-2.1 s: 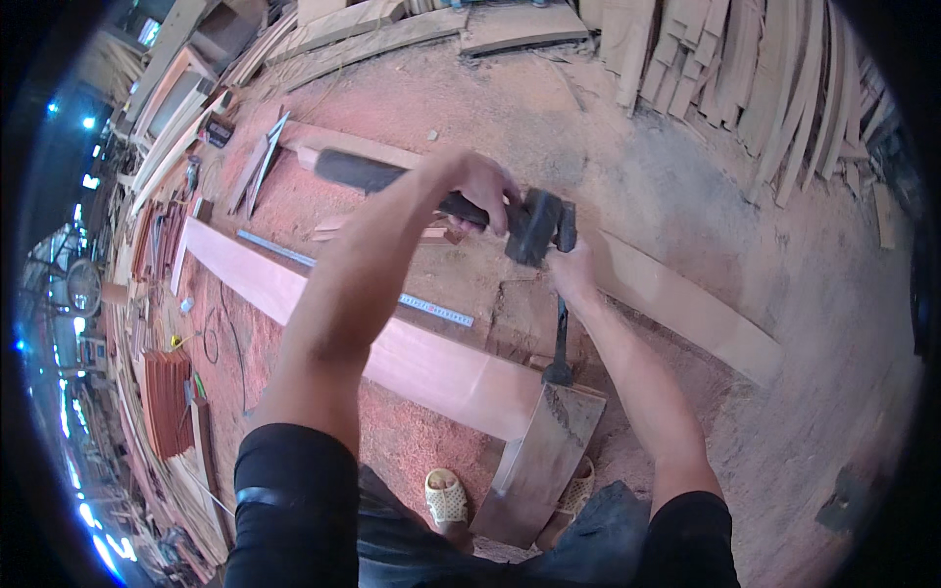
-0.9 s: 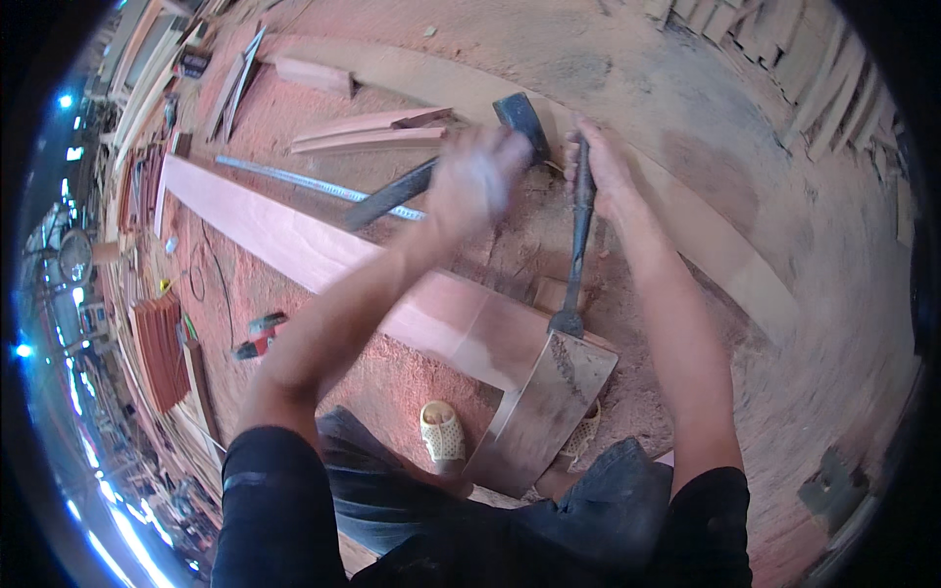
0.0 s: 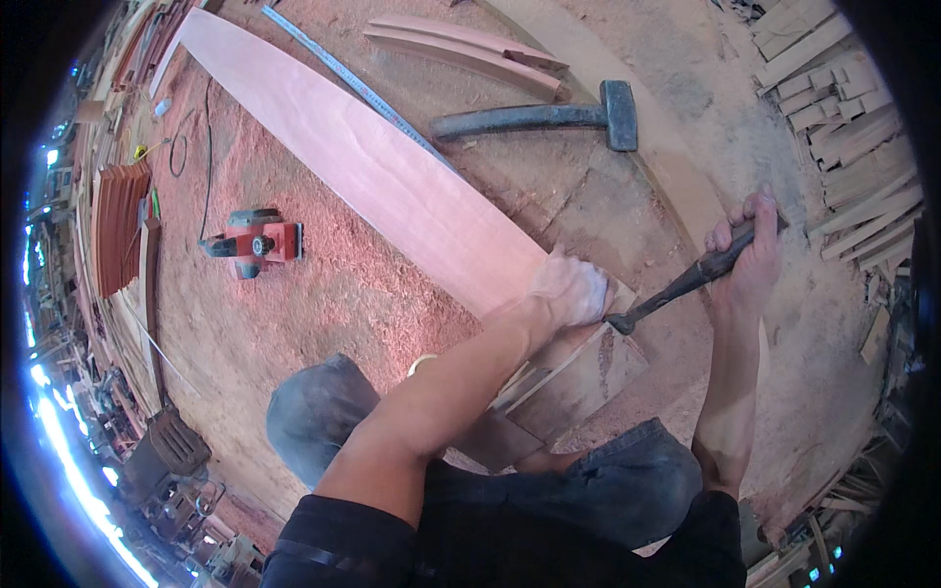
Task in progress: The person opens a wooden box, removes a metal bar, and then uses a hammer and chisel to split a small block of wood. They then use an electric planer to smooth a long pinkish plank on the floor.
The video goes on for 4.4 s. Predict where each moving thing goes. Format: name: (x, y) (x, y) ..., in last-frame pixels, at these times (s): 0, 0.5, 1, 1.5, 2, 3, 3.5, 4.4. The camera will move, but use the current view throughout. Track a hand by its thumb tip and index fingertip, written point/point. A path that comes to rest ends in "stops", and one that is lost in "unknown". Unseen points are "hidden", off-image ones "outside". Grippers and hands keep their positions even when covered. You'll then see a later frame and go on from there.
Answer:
black sledge hammer: (556, 116) (556, 116) (556, 116) (556, 116) (556, 116) (561, 86) (724, 131) (712, 154)
long metal chisel: (688, 279) (679, 251) (675, 252) (682, 325) (711, 294) (693, 279) (687, 275) (673, 289)
left hand: (605, 291)/(586, 295) (601, 288)/(582, 285) (603, 283)/(584, 286) (610, 281)/(591, 284) (595, 279)/(578, 278) (537, 96)/(542, 67) (742, 129)/(737, 112) (716, 158)/(729, 149)
right hand: (766, 191)/(750, 210) (753, 165)/(715, 178) (750, 158)/(713, 175) (829, 310)/(746, 289) (800, 240)/(767, 247) (731, 218)/(724, 223) (716, 214)/(711, 218) (705, 218)/(699, 226)

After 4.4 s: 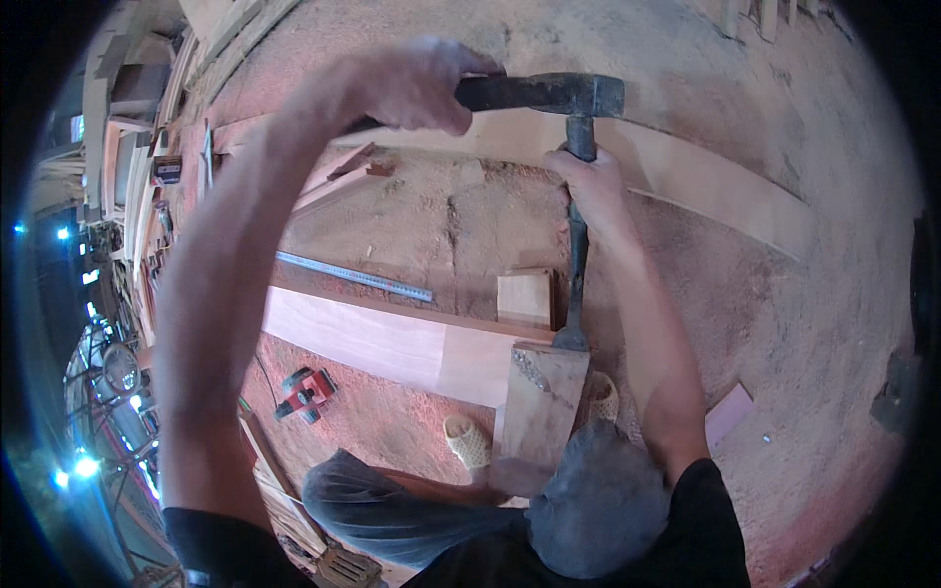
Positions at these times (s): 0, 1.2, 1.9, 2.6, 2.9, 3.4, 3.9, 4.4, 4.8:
black sledge hammer: (493, 94) (458, 175) (444, 163) (833, 326) (836, 394) (812, 372) (777, 346) (506, 219) (500, 225)
long metal chisel: (578, 243) (717, 283) (687, 395) (698, 408) (693, 396) (682, 381) (660, 359) (653, 346) (657, 349)
left hand: (452, 115)/(487, 77) (506, 295)/(501, 273) (431, 198)/(423, 167) (869, 439)/(892, 384) (838, 415)/(840, 396) (811, 387)/(824, 362) (768, 363)/(790, 348) (519, 238)/(542, 206) (524, 273)/(523, 265)
right hand: (547, 151)/(555, 160) (836, 239)/(802, 239) (769, 394)/(755, 391) (753, 396)/(746, 397) (747, 375)/(741, 373) (750, 362)/(743, 358) (736, 341)/(731, 339) (731, 321)/(728, 335) (701, 325)/(713, 339)

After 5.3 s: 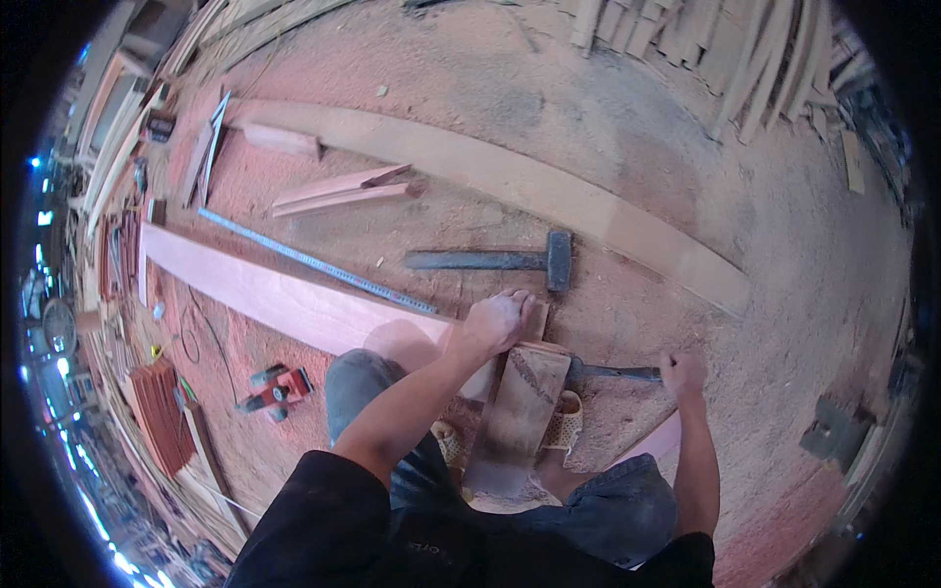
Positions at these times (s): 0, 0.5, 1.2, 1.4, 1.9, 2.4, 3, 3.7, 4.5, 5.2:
long metal chisel: (623, 372) (647, 337) (603, 304) (605, 303) (615, 303) (588, 304) (598, 303) (594, 298) (577, 290) (606, 294)
right hand: (662, 353)/(668, 359) (707, 282)/(694, 294) (603, 198)/(606, 214) (596, 198)/(601, 211) (614, 201)/(620, 215) (568, 207)/(574, 221) (580, 208)/(584, 219) (580, 205)/(585, 217) (562, 182)/(568, 196) (604, 187)/(607, 201)

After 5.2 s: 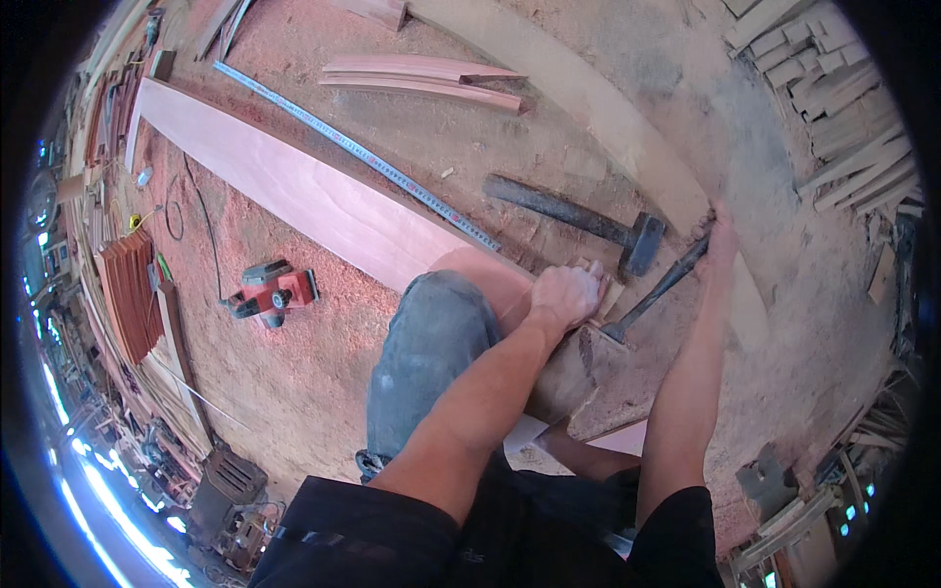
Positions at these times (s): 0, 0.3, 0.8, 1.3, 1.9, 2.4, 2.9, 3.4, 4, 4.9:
long metal chisel: (660, 287) (635, 282) (636, 275) (655, 335) (634, 320) (752, 486) (661, 387) (650, 377) stops
small flat wood block: (579, 373) (579, 373) (579, 373) (579, 373) (579, 373) (579, 373) (568, 373) (566, 377) (557, 480) (681, 424)
left hand: (604, 280)/(587, 277) (604, 279)/(587, 277) (604, 282)/(589, 278) (604, 275)/(587, 276) (603, 275)/(584, 274) (607, 264)/(587, 250) (589, 345)/(596, 316) (591, 350)/(591, 321) (529, 492)/(552, 485) (564, 387)/(568, 354)
right hand: (710, 195)/(706, 210) (667, 173)/(667, 189) (656, 175)/(657, 185) (689, 276)/(684, 293) (649, 259)/(651, 260) (738, 485)/(743, 490) (613, 372)/(626, 357) (572, 342)/(564, 330) (600, 380)/(596, 354) (669, 438)/(677, 442)

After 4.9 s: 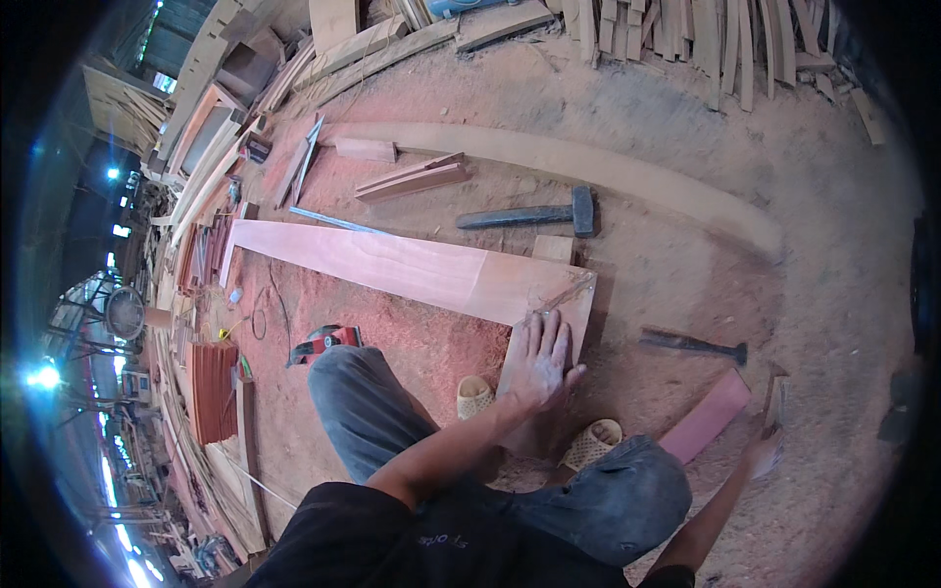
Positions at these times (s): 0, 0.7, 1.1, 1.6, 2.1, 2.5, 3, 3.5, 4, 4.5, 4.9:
red electric planer: (326, 344) (326, 344) (326, 344) (330, 349) (220, 286) (537, 265) (702, 308) (598, 302) (531, 283) (456, 268) (583, 323)
left hand: (576, 368)/(560, 324) (345, 407)/(357, 413) (349, 407)/(339, 402) (315, 364)/(317, 349) (219, 287)/(205, 253) (525, 204)/(511, 151) (477, 461)/(487, 438) (447, 425)/(441, 425) (436, 413)/(438, 415) (433, 420)/(438, 416) (441, 425)/(446, 423)
right hand: (765, 426)/(779, 426) (684, 301)/(685, 290) (695, 349)/(702, 333) (512, 318)/(526, 304) (230, 329)/(255, 305) (508, 131)/(477, 149) (751, 256)/(723, 273) (605, 285)/(612, 306) (534, 285)/(545, 297) (462, 271)/(478, 273) (589, 339)/(601, 336)

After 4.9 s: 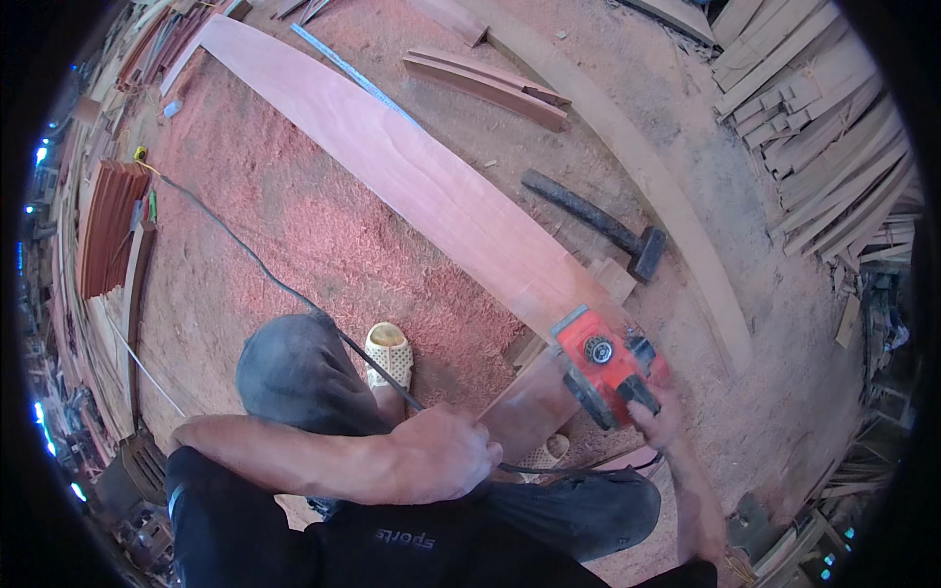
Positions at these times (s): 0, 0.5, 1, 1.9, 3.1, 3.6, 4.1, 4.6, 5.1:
red electric planer: (609, 370) (549, 304) (601, 352) (552, 290) (595, 300) (607, 307) (570, 279) (637, 349) (564, 265)
left hand: (483, 466)/(475, 454) (470, 461)/(458, 448) (474, 469)/(474, 450) (468, 459)/(481, 435) (470, 453)/(496, 422) (482, 463)/(513, 435) (472, 454)/(502, 423) (487, 469)/(521, 436) (477, 473)/(511, 444)
right hand: (624, 403)/(625, 397) (561, 325)/(566, 312) (615, 384)/(618, 358) (565, 327)/(568, 319) (615, 329)/(615, 303) (634, 337)/(633, 333) (586, 307)/(586, 284) (661, 383)/(662, 375) (563, 274)/(565, 272)

